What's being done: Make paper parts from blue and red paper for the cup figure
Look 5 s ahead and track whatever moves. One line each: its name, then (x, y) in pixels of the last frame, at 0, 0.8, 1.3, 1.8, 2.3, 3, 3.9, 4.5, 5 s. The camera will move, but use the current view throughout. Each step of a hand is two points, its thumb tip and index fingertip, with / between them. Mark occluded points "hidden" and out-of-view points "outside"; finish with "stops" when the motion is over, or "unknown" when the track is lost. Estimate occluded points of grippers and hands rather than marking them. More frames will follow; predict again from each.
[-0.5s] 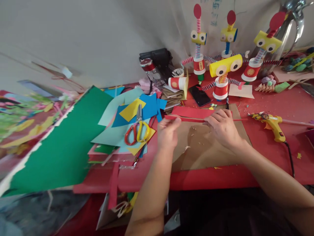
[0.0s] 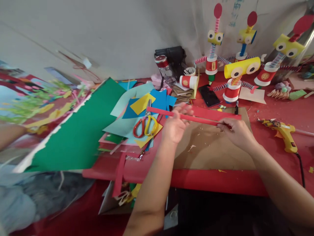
narrow folded red paper strip: (190, 118) (190, 117) (210, 116) (208, 113) (214, 125) (217, 127) hidden hidden (215, 122)
wide red paper strip: (209, 114) (209, 114) (209, 114) (209, 114) (209, 114) (208, 114) (202, 125) (166, 113) (188, 105)
left hand: (179, 110)/(184, 111) (196, 115)/(192, 115) (193, 114)/(187, 114) (183, 113)/(176, 113) (192, 120)/(186, 114) (205, 127)/(208, 127) (207, 124)/(205, 119) (163, 105)/(162, 110) (205, 119)/(200, 117)
right hand: (219, 125)/(218, 130) (218, 125)/(218, 122) (224, 116)/(225, 121) (245, 107)/(245, 112) (239, 112)/(235, 110) (235, 118)/(231, 118) (224, 126)/(219, 129) (231, 120)/(227, 122) (214, 130)/(213, 122)

